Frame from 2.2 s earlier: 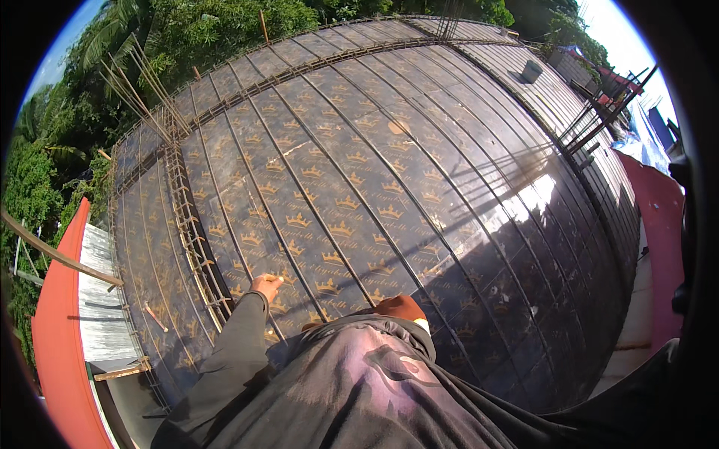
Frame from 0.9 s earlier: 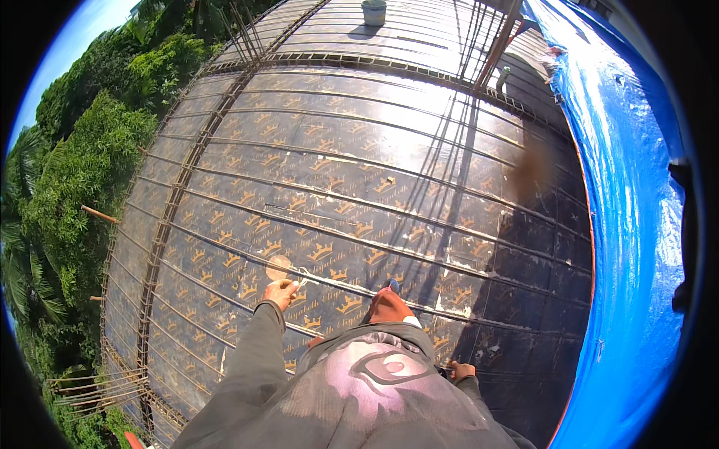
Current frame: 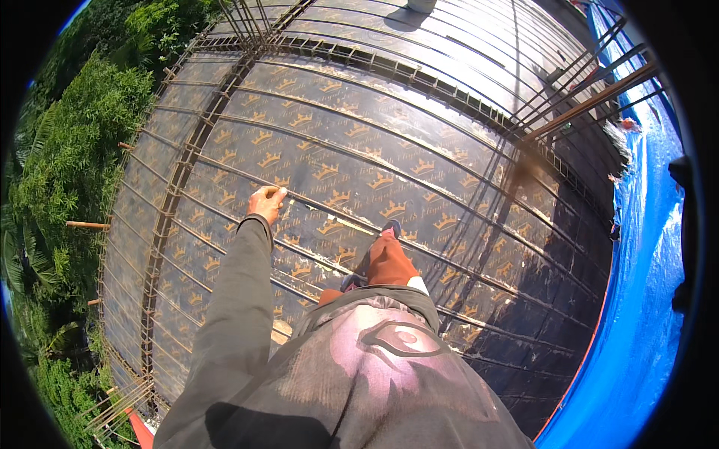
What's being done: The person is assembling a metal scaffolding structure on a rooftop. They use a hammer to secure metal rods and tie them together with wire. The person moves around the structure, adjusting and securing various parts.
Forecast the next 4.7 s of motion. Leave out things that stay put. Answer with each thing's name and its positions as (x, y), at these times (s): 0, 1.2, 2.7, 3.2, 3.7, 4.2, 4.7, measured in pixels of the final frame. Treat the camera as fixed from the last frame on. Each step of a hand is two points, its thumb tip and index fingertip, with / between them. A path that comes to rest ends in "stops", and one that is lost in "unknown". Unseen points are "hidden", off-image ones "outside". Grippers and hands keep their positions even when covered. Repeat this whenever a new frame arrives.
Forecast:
left hand: (284, 190)/(279, 192) (283, 26)/(278, 31) outside outside outside outside outside
right hand: (439, 358)/(444, 359) (425, 124)/(427, 134) (400, 2)/(403, 6) outside outside outside outside

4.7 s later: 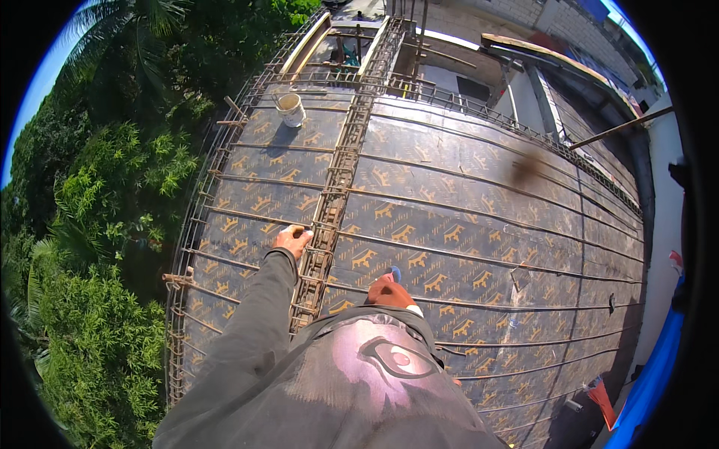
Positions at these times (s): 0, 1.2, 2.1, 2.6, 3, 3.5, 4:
left hand: (310, 236)/(303, 233) (323, 105)/(317, 112) (316, 152)/(310, 158) (306, 82)/(302, 89) (298, 70)/(297, 76) (292, 89)/(292, 94) (263, 51)/(257, 60)
right hand: (438, 356)/(440, 359) (455, 186)/(458, 194) (459, 128)/(456, 140) (434, 93)/(437, 98) (422, 83)/(427, 88) (395, 57)/(399, 62) (431, 50)/(436, 56)

